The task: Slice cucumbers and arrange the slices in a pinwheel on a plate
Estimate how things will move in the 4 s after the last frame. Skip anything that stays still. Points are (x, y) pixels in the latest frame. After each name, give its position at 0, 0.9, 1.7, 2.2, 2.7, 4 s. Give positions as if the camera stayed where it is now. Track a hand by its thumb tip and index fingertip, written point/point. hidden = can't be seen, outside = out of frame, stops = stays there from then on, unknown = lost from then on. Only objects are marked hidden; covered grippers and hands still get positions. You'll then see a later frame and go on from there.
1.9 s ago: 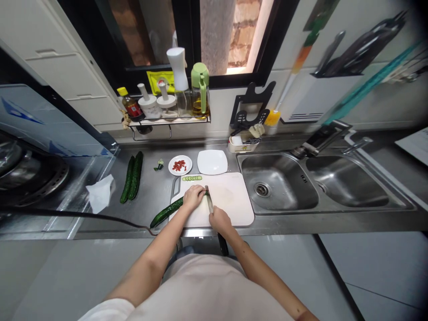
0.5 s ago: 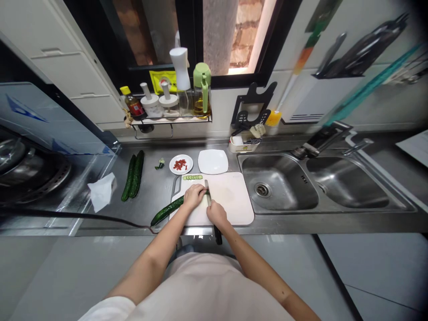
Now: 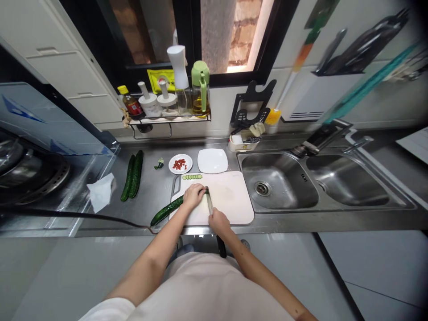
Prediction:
kitchen knife with black handle: (211, 210) (210, 204) (213, 213) (223, 209) (228, 207) (231, 207)
round cucumber slice: hidden hidden hidden (208, 192) (211, 190) (201, 176)
left hand: (205, 190)/(206, 190) (204, 190)/(206, 190) (204, 190)/(206, 190) (203, 187)/(205, 186) (207, 186)/(207, 183) (201, 176)/(202, 175)
right hand: (213, 215)/(212, 214) (211, 207)/(210, 207) (215, 218)/(214, 218) (229, 218)/(225, 212) (231, 215)/(231, 201) (235, 215)/(234, 202)

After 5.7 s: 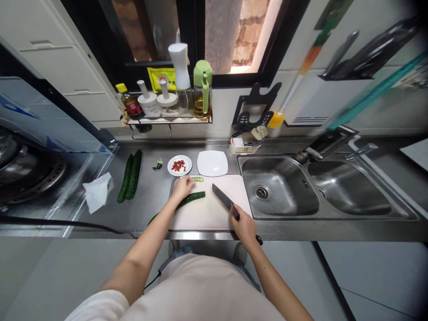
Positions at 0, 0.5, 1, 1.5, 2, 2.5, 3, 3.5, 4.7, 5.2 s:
long cucumber with cut end: (181, 202) (181, 202) (181, 202) (176, 204) (163, 198) (152, 195) (154, 194) (155, 194) (154, 200) (154, 200)
round cucumber slice: (201, 179) (201, 179) (201, 179) (201, 179) (201, 179) (201, 179) (201, 179) (201, 179) (202, 179) (199, 192)
small cucumber scrap: (194, 183) (157, 161) stops
left hand: (194, 182)/(193, 183) (156, 161)/(157, 159) (180, 189)/(177, 186) (179, 209)/(178, 200) (169, 201)/(166, 194) (159, 196)/(153, 193) (160, 196)/(153, 194) (164, 195)/(152, 191) (201, 180)/(203, 177) (198, 192)/(198, 189)

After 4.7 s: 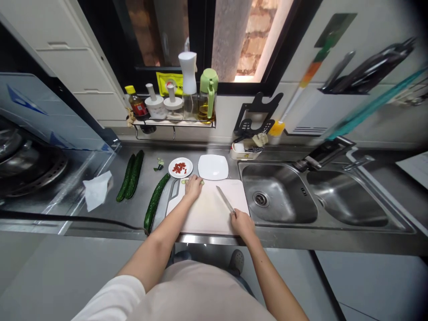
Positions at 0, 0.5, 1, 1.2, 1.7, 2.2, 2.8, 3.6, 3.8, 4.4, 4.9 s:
kitchen knife with black handle: (229, 207) (229, 207) (230, 208) (226, 209) (216, 215) (214, 215) (213, 214) (211, 212) (213, 214) (212, 211) (215, 217)
round cucumber slice: (202, 182) (199, 195) (197, 199) stops
left hand: (201, 183)/(203, 180) (197, 195)/(198, 192) (193, 197)/(192, 194) stops
right hand: (233, 212)/(233, 215) (232, 212)/(232, 213) (232, 212)/(233, 214) (230, 213)/(231, 215) (220, 218)/(222, 220) (219, 220)/(221, 222) (219, 220)/(219, 222) (218, 219)/(218, 219) (218, 220)/(219, 221) (220, 217)/(218, 217) (221, 223)/(222, 224)

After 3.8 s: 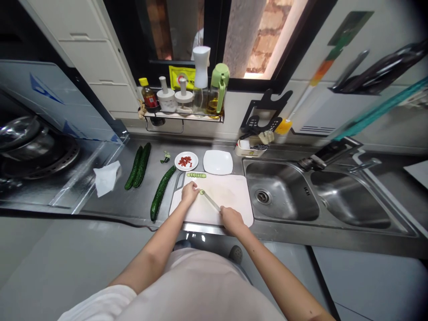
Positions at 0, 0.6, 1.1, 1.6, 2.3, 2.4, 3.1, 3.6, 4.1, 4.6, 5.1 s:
kitchen knife with black handle: (217, 206) (216, 203) (219, 209) (226, 211) (226, 209) (226, 209) (226, 209) (227, 209) (227, 209) (226, 209) (221, 210)
round cucumber slice: (201, 192) (201, 192) (202, 192) (202, 191) (190, 181) stops
round cucumber slice: (204, 176) (204, 176) (204, 176) (204, 176) (204, 176) (204, 176) (204, 176) (205, 176) (204, 176) (203, 190) (202, 191)
left hand: (198, 189)/(196, 187) (198, 189)/(196, 187) (199, 190)/(198, 188) (202, 192)/(201, 191) (189, 180)/(188, 180) (188, 180)/(188, 180) (189, 179)/(189, 179) (204, 176)/(204, 174) (203, 176)/(205, 175) (202, 188)/(204, 187) (197, 189)/(200, 186)
right hand: (222, 212)/(222, 213) (224, 209)/(222, 210) (225, 215)/(225, 216) (230, 215)/(231, 218) (230, 214)/(231, 218) (230, 214)/(231, 218) (230, 214)/(231, 218) (231, 214)/(231, 218) (231, 214)/(231, 218) (231, 214)/(231, 217) (226, 215)/(227, 218)

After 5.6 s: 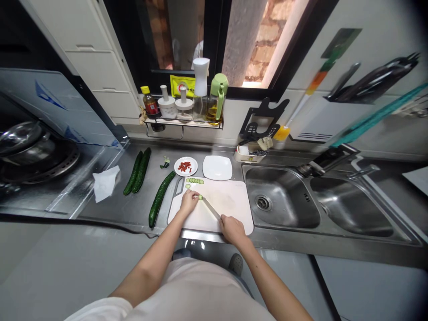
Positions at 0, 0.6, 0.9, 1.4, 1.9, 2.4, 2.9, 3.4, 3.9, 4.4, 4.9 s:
right hand: (221, 220)/(222, 222) (221, 220)/(222, 222) (221, 219)/(222, 221) (221, 217)/(220, 218) (221, 216)/(219, 216) (220, 218)/(220, 218) (221, 217)/(219, 216) (222, 215)/(219, 215) (224, 213)/(221, 213) stops

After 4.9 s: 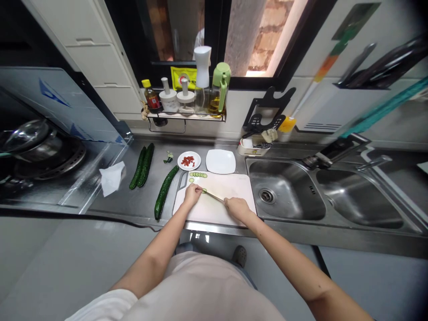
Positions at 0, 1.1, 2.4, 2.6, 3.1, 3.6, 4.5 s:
kitchen knife with black handle: (221, 200) (233, 202) stops
round cucumber slice: (205, 191) (204, 191) (190, 180) hidden hidden hidden (191, 180)
round cucumber slice: (205, 176) (205, 176) (205, 176) (205, 176) (205, 176) (205, 176) (208, 192)
left hand: (200, 191)/(202, 190) (203, 191)/(204, 191) (189, 180)/(191, 179) (193, 178)/(195, 177) (205, 176)/(205, 173) (204, 176)/(206, 175) (207, 192)/(207, 190)
right hand: (228, 203)/(227, 204) (236, 209)/(236, 208) stops

